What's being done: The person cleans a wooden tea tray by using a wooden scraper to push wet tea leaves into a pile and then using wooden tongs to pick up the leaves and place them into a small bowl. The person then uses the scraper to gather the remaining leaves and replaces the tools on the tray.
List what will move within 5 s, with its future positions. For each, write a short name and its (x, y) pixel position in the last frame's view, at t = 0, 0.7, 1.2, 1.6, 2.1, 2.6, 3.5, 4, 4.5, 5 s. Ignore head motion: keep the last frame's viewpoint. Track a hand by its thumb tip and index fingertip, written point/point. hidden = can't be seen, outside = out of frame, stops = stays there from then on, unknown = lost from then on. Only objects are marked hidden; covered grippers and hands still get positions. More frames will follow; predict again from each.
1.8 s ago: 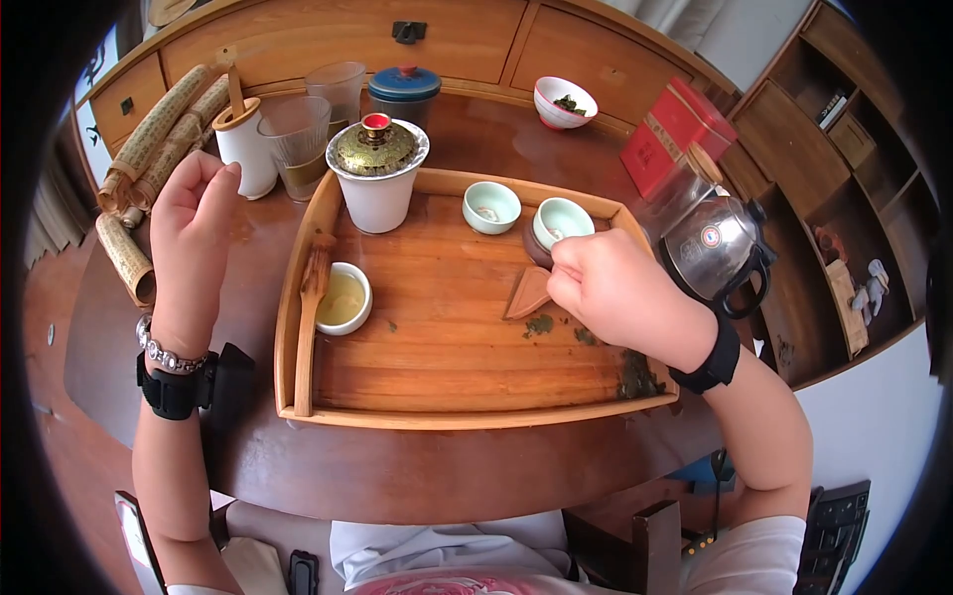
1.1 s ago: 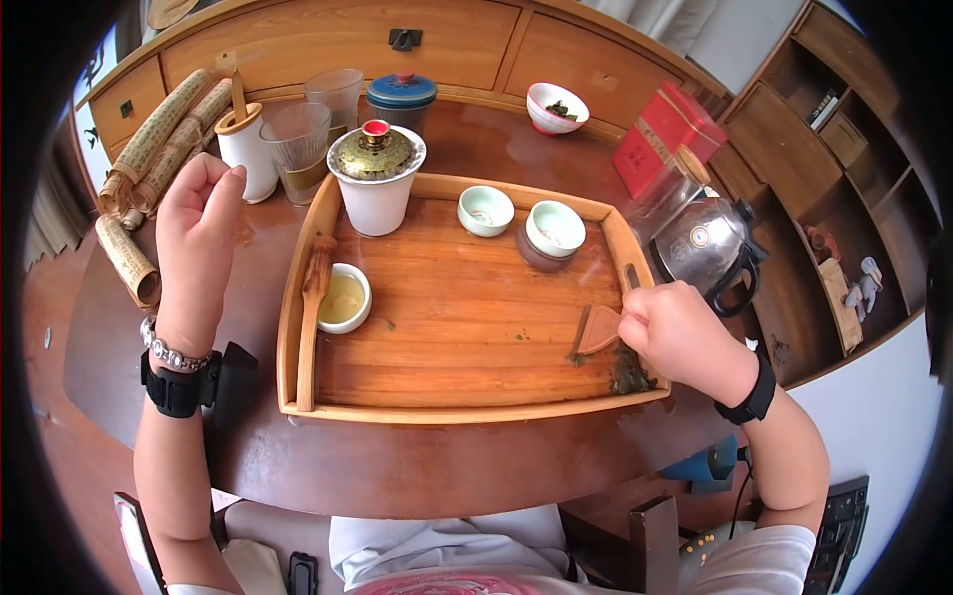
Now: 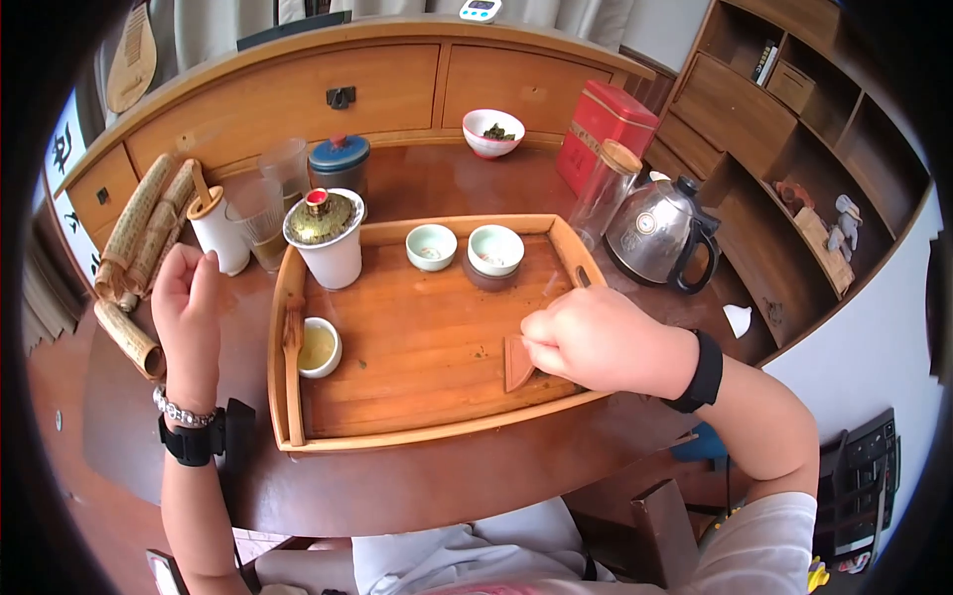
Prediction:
wooden scraper: (521, 360) (599, 359) (600, 315) (559, 306) (568, 319) (594, 339) (548, 449) (512, 448) (653, 419) (590, 434)
left hand: (208, 254)/(208, 280) (205, 255)/(207, 278) (207, 258)/(210, 279) (208, 264)/(211, 286) (210, 266)/(213, 289) (212, 271)/(216, 296) (265, 307)/(258, 326) (264, 302)/(259, 321) (256, 295)/(255, 308) (260, 306)/(258, 320)
right hand: (540, 344)/(560, 346) (624, 350)/(642, 351) (602, 319)/(612, 311) (571, 300)/(580, 297) (583, 314)/(597, 309) (609, 344)/(621, 341) (583, 476)/(574, 456) (533, 476)/(529, 455) (673, 423)/(676, 417) (625, 454)/(621, 436)

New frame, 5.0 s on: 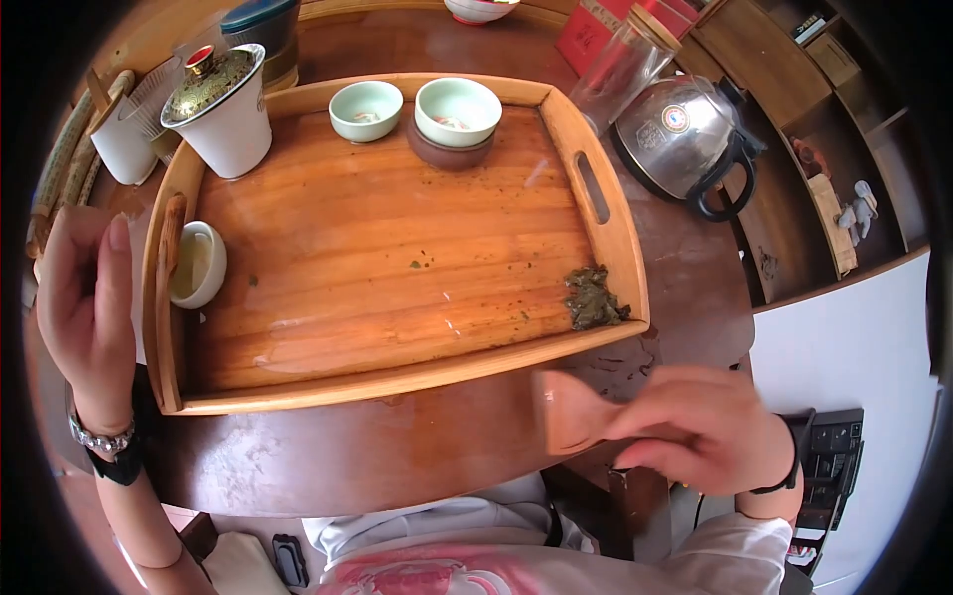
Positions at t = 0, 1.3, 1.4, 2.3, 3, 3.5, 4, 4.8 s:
wooden scraper: (581, 414) (714, 362) (708, 376) (673, 396) (673, 338) (670, 332) (673, 381) (696, 316)
right hand: (628, 451)/(627, 425) (743, 377)/(763, 355) (733, 392)/(750, 368) (696, 430)/(705, 417) (680, 391)/(691, 359) (678, 378)/(684, 356) (708, 411)/(714, 393) (718, 347)/(719, 338)

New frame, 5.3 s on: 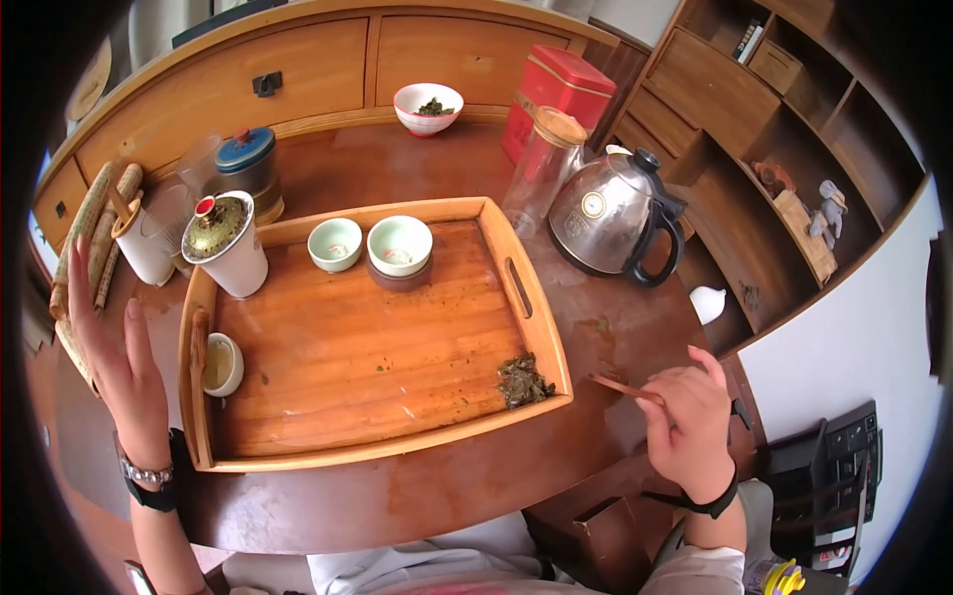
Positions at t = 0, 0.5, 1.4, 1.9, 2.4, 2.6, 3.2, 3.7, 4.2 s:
wooden scraper: (625, 388) (631, 385) (495, 299) (486, 347) (445, 304) (447, 343) (482, 359) (487, 346) (471, 350)
left hand: (117, 298)/(78, 242) (123, 299)/(89, 243) (130, 310)/(129, 279) (135, 315)/(135, 301) (107, 312)/(54, 268) (107, 311)/(54, 266) (121, 304)/(89, 251) stops
right hand: (650, 403)/(651, 397) (661, 396)/(662, 388) (539, 312)/(525, 293) (530, 348)/(519, 338) (469, 314)/(475, 301) (457, 364)/(474, 348) (499, 360)/(510, 346) (522, 358)/(522, 325) (513, 361)/(512, 353)

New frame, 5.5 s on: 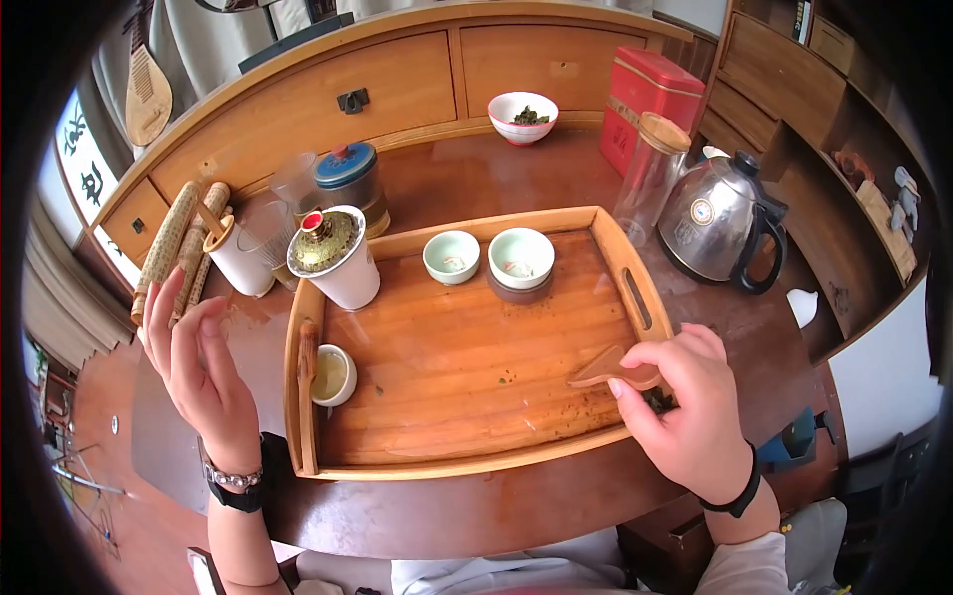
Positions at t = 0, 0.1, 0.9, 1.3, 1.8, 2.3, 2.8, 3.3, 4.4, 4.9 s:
wooden scraper: (610, 370) (617, 373) (606, 361) (585, 385) (614, 379) (606, 380) (600, 376) (598, 382) (429, 404) (325, 430)
left hand: (199, 320)/(208, 302) (197, 319)/(207, 303) (195, 325)/(206, 314) (193, 327)/(207, 323) (198, 330)/(210, 321) (190, 330)/(203, 318) (195, 331)/(207, 319) (192, 332)/(206, 318) (214, 332)/(221, 325) (211, 334)/(220, 328)
right hand: (626, 389)/(636, 366) (628, 389)/(638, 362) (624, 384)/(633, 353) (610, 395)/(618, 377) (627, 383)/(641, 342) (619, 380)/(627, 336) (609, 390)/(614, 343) (603, 394)/(609, 352) (457, 412)/(450, 391) (349, 446)/(331, 422)

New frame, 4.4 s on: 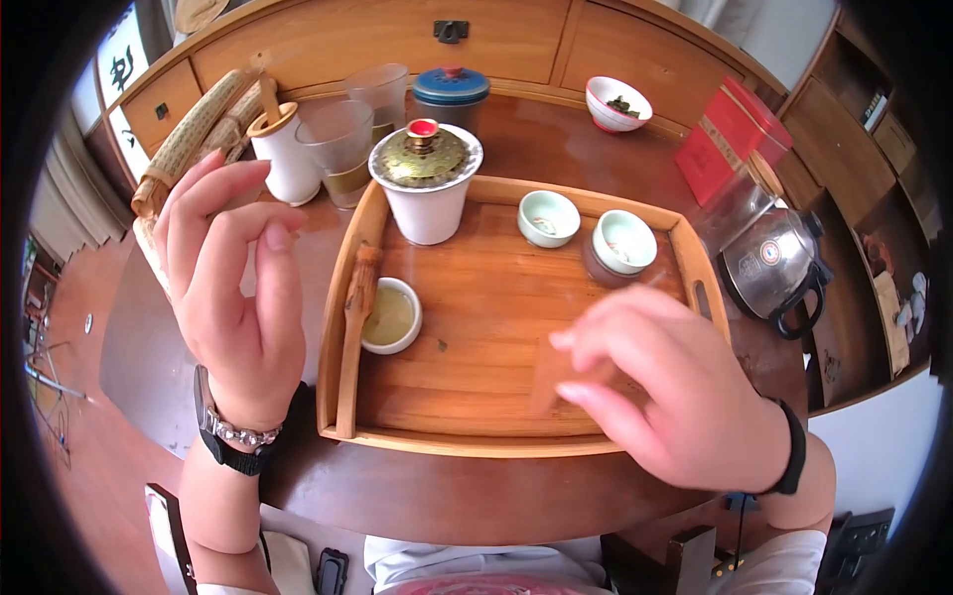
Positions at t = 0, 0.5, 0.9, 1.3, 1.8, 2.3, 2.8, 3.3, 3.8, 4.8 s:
wooden scraper: (555, 378) (394, 388) (387, 389) (570, 389) (511, 328) (465, 311) (642, 375) (597, 350) (431, 288) (653, 355)
left hand: (267, 226)/(280, 220) (263, 228)/(276, 223) (266, 231)/(282, 226) (262, 228)/(278, 226) (268, 229)/(282, 228) (274, 232)/(286, 231) (271, 233)/(281, 229) (269, 235)/(281, 231) (281, 241)/(288, 234) (289, 241)/(285, 242)
right hand: (581, 392)/(593, 368) (421, 413)/(416, 381) (423, 403)/(419, 388) (605, 404)/(607, 390) (538, 333)/(543, 317) (470, 307)/(485, 303) (663, 392)/(681, 381) (622, 363)/(639, 354) (453, 284)/(451, 275) (685, 372)/(685, 339)

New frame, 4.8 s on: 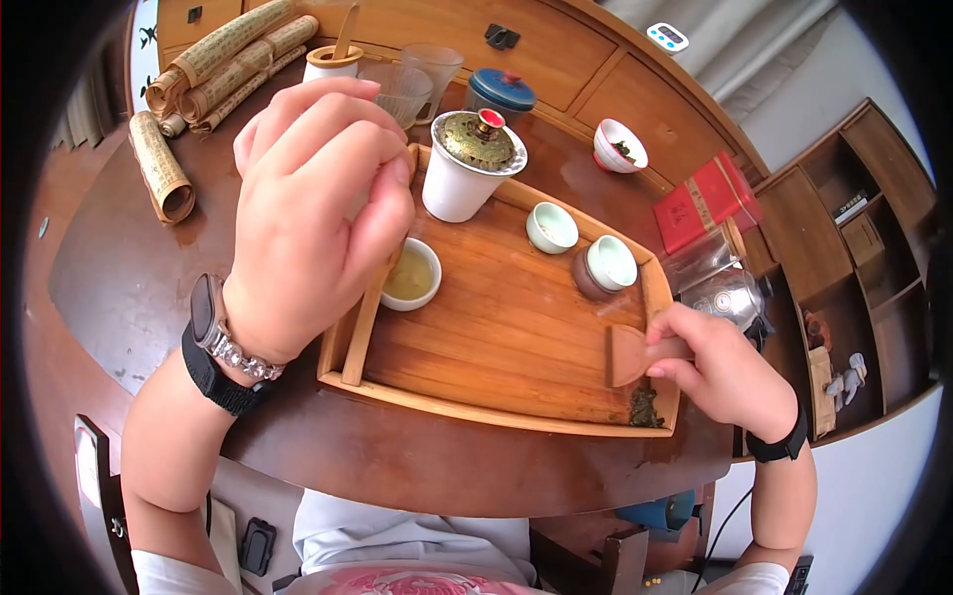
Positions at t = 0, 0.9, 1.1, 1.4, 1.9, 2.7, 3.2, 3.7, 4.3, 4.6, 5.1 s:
wooden scraper: (633, 354) (556, 380) (615, 393) (663, 388) (507, 244) (484, 262) (559, 346) (624, 415) (633, 296) (632, 252) (634, 298)
right hand: (658, 371)/(661, 344) (591, 399)/(583, 385) (648, 406)/(639, 396) (687, 398)/(685, 390) (535, 256)/(563, 244) (502, 264)/(555, 264) (569, 359)/(616, 361) (631, 429)/(674, 429) (652, 255)/(674, 277) (640, 255)/(662, 271) (648, 288)/(673, 307)

